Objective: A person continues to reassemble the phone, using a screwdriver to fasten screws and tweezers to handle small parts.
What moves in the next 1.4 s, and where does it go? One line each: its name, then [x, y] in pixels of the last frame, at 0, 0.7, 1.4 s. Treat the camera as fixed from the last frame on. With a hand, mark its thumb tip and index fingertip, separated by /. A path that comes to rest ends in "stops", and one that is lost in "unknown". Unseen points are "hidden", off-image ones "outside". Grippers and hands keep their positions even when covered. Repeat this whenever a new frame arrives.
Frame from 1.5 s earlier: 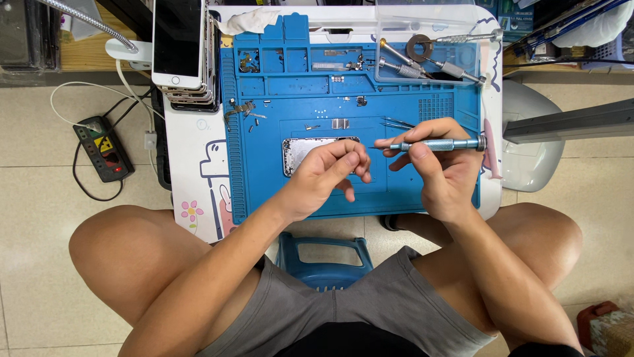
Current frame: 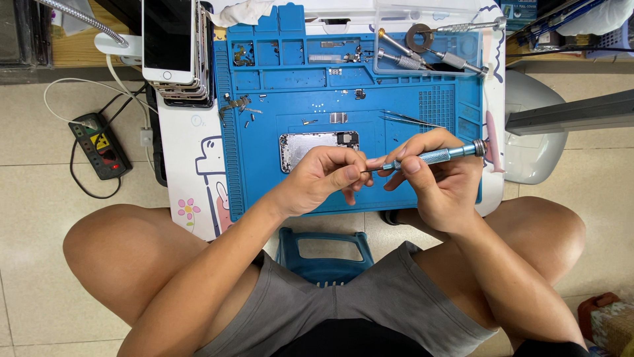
light blue metal precision screwdriver: [430, 158] [430, 154] [418, 140]
left hand: [362, 169]/[365, 184] [363, 165]/[365, 178] [341, 153]/[338, 149]
right hand: [404, 157]/[402, 158] [402, 152]/[401, 155] [394, 136]/[395, 139]

